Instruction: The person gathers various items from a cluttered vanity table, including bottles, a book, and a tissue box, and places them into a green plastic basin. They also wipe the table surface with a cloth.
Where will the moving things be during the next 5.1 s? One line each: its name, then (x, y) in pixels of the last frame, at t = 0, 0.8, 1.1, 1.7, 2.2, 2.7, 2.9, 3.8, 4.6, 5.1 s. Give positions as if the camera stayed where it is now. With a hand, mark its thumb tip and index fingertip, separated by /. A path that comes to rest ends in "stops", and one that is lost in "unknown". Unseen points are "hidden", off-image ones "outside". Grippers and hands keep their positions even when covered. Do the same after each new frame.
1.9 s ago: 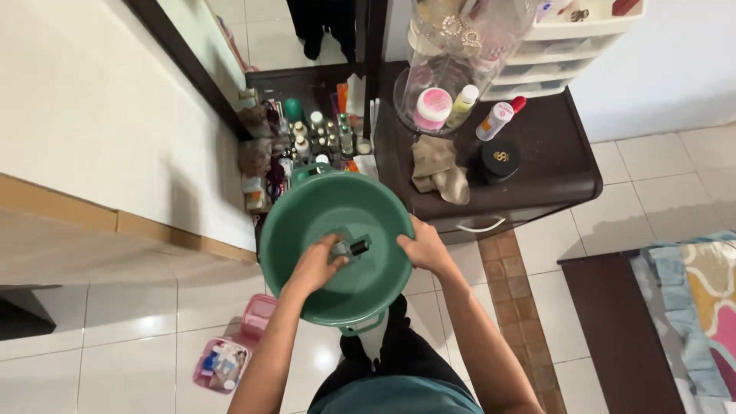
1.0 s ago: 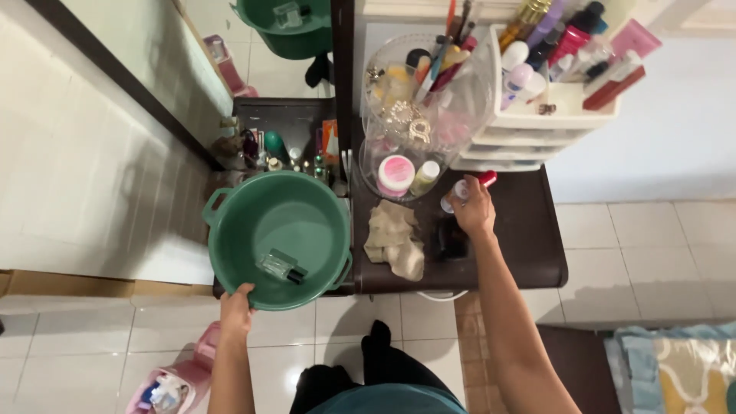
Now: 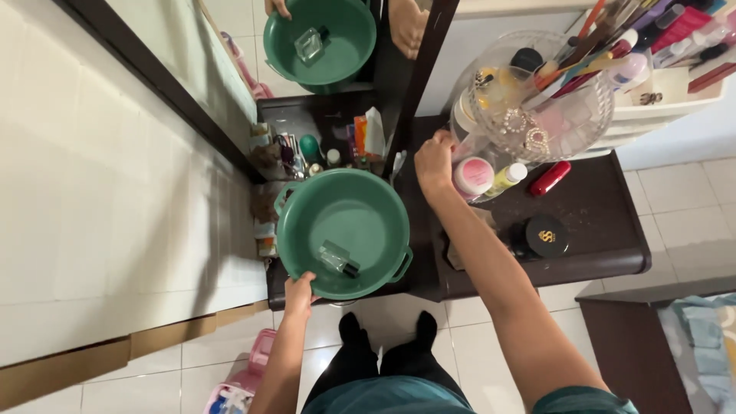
white bottle with orange label: (435, 170) (443, 154) (443, 154) (443, 154) (443, 154) (443, 154) (443, 154) hidden hidden hidden
shiny red bottle: (549, 178) (549, 178) (549, 178) (523, 183) (479, 160) (435, 137) (424, 145) hidden hidden hidden
round black jar with gold logo: (543, 237) (543, 237) (543, 237) (543, 237) (543, 237) (543, 237) (543, 237) (549, 239) (515, 200) (561, 172)
left hand: (313, 272)/(316, 268) (313, 262)/(313, 258) (315, 264)/(315, 260) (324, 269)/(322, 266) (313, 262)/(314, 260) (305, 259)/(308, 257) (307, 257)/(310, 256) (322, 270)/(319, 266) stops
right hand: (426, 155)/(434, 149) (402, 183)/(408, 179) (549, 168)/(547, 177) (514, 196)/(538, 155) (419, 157)/(419, 151) (414, 155)/(421, 138) (431, 185)/(435, 187) (514, 244)/(549, 217) (456, 206)/(482, 167) (465, 213)/(460, 208)

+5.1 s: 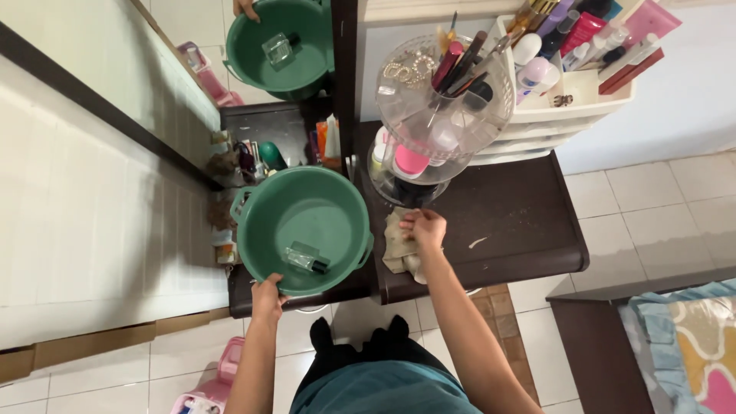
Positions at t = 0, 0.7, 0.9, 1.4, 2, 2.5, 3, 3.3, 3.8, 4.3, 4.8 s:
green plastic basin: (302, 231) (303, 230) (305, 228) (304, 227) (303, 228) (305, 224) (289, 269) (287, 275) (309, 263) (309, 275) (293, 314)
clear rotating cosmetics organizer: (439, 118) (447, 104) (449, 103) (441, 91) (438, 96) stops
beige cloth: (403, 244) (403, 244) (403, 244) (403, 244) (403, 244) (415, 220) (488, 194) (408, 216) (454, 213) stops
left hand: (279, 273)/(281, 270) (278, 272)/(279, 267) (280, 268)/(282, 265) (282, 268)/(284, 265) (280, 271)/(281, 268) (287, 268)/(287, 265) (284, 313)/(285, 314) (279, 320)/(277, 319) (292, 307)/(294, 306) (294, 319)/(296, 317) (281, 363)/(280, 357)
right hand: (415, 213)/(412, 209) (424, 194)/(422, 187) (429, 191)/(427, 184) (411, 173)/(411, 170) (410, 181)/(411, 182) (409, 243)/(407, 215) (485, 203)/(480, 184) (429, 230)/(412, 216) (384, 237)/(379, 229) (329, 280)/(324, 279) (307, 316)/(304, 304)

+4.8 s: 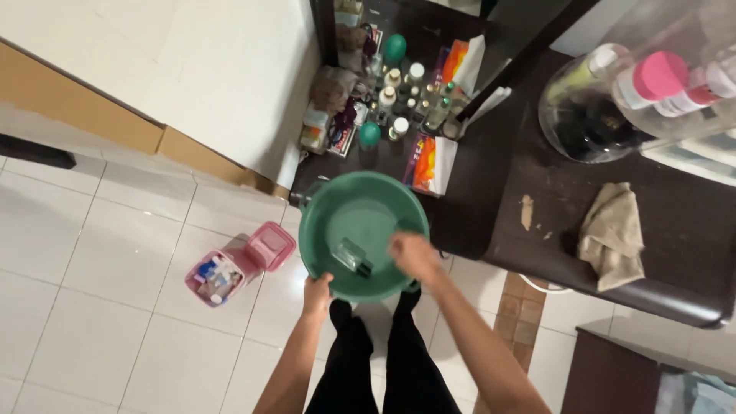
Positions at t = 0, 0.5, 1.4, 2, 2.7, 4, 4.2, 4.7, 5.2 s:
green plastic basin: (363, 236) (325, 246) (200, 245) (319, 257) (379, 189) (411, 154) stops
square glass perfume bottle with black cap: (353, 258) (316, 257) (281, 251) (315, 259) (412, 152) stops
orange tissue pack: (431, 163) (431, 163) (431, 163) (431, 163) (460, 139) (463, 121) stops
bottle with round white cap: (398, 128) (398, 128) (398, 128) (398, 128) (398, 128) (422, 128) (428, 126) (396, 177) (329, 230)
left hand: (331, 273)/(331, 267) (306, 289)/(310, 287) (220, 290)/(202, 262) (305, 303)/(293, 291) (359, 223)/(355, 221) (383, 152)/(381, 144) (410, 134)/(408, 122) (389, 158)/(394, 152) (311, 220)/(323, 211)
right hand: (389, 250)/(392, 237) (330, 270)/(329, 254) (287, 256)/(287, 253) (321, 258)/(325, 247) (437, 126)/(440, 119) (412, 122)/(423, 106) (421, 116)/(428, 101) (394, 167)/(397, 143) (321, 233)/(322, 206)

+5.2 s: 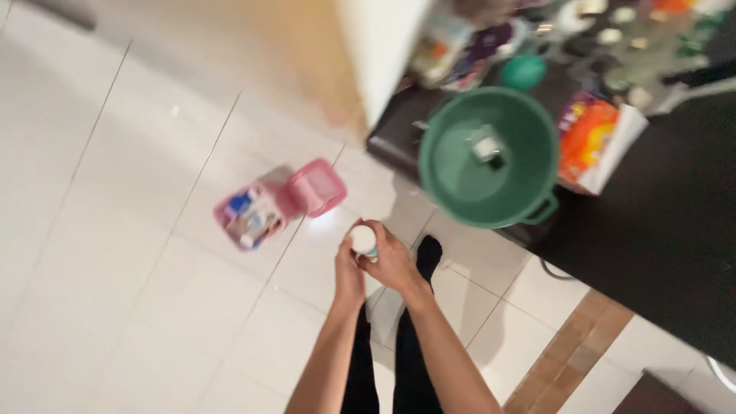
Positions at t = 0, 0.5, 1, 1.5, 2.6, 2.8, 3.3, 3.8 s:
orange tissue pack: (598, 143) (598, 143) (598, 143) (598, 143) (598, 143) (598, 143) (551, 183) (556, 194)
bottle with round white cap: (363, 240) (265, 244) (251, 251) stops
slim glass bottle with green cap: (615, 90) (615, 90) (615, 90) (615, 90) (440, 196) (424, 195) (454, 188) (454, 188)
left hand: (349, 240)/(364, 224) (235, 258)/(242, 246) (311, 260)/(315, 249) (494, 195)/(494, 184) (422, 200)/(420, 195) (412, 202)/(407, 199) (531, 185)/(532, 172) (540, 200)/(522, 188)
right hand: (360, 261)/(367, 226) (263, 270)/(259, 234) (312, 265)/(308, 255) (573, 172)/(557, 177) (433, 210)/(447, 200) (420, 206)/(429, 202) (525, 201)/(548, 198) (531, 205)/(557, 203)

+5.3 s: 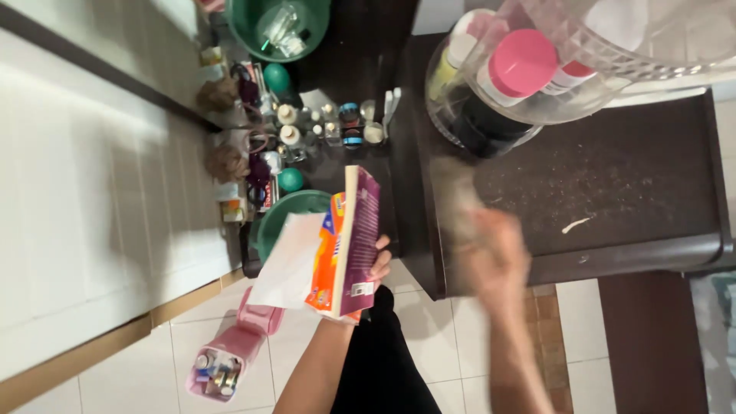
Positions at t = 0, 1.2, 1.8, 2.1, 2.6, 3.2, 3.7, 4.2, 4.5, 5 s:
beige cloth: (458, 213) (481, 239) outside (735, 260) (444, 291) (275, 273) (475, 411) (700, 295) (732, 243) outside
orange tissue pack: (313, 259) (321, 311) (520, 231) (528, 244) (528, 244) (528, 244) (528, 244) (507, 255) (527, 250) (685, 166)
purple book: (361, 239) (427, 295) outside (634, 330) (342, 299) (272, 355) (414, 315) (688, 211) (644, 198) (644, 198)
left hand: (334, 233)/(369, 219) (312, 258)/(314, 232) (501, 198)/(483, 178) (510, 298)/(519, 263) (292, 349)/(301, 296) outside/(227, 362) (345, 400)/(361, 324) (478, 262)/(463, 252) (493, 243)/(480, 243) (615, 166)/(600, 149)
right hand: (475, 238)/(479, 212) (464, 294)/(472, 271) outside (725, 351)/(706, 310) (403, 375)/(412, 339) (273, 298)/(265, 276) (486, 406)/(461, 379) outside/(735, 257) outside outside

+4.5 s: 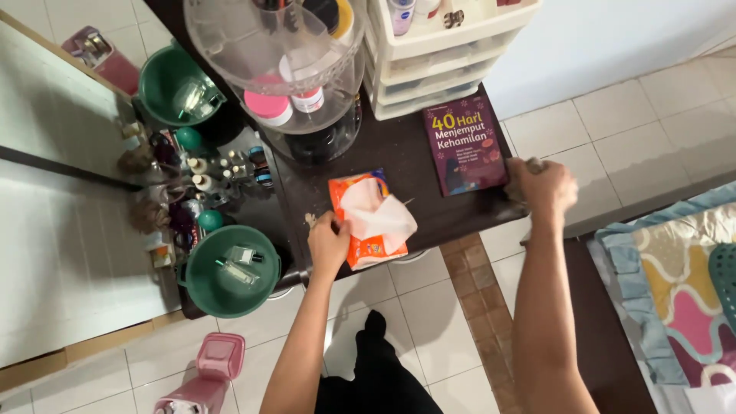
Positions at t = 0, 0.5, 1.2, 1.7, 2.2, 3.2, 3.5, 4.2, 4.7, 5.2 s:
beige cloth: (527, 182) (521, 181) (300, 184) hidden hidden hidden hidden (297, 163) (185, 243) (150, 257)
orange tissue pack: (369, 220) (454, 134) (375, 117) stops
small blue-banded jar with red center: (263, 176) (263, 176) (263, 176) (260, 185) (255, 195) (244, 215) (244, 215) (244, 215) (244, 215) hidden
clear jar with cream-colored top: (277, 163) (277, 163) (277, 163) (277, 163) (277, 163) (274, 196) (241, 200) (191, 237) (176, 266) (154, 309)
left hand: (346, 221)/(337, 223) (420, 146)/(407, 137) (186, 262)/(184, 257) (225, 247)/(224, 241) (235, 246)/(237, 241) (237, 250)/(240, 246) (227, 235)/(234, 232) (181, 238)/(204, 225) (206, 248)/(222, 247) (148, 304)/(161, 292)
right hand: (514, 162)/(538, 171) (530, 171)/(536, 164) (203, 205)/(203, 195) (258, 193)/(262, 178) (250, 198)/(248, 180) (276, 205)/(273, 184) (238, 211)/(244, 195) (261, 163)/(282, 154) (187, 257)/(168, 235) (147, 251)/(155, 253)

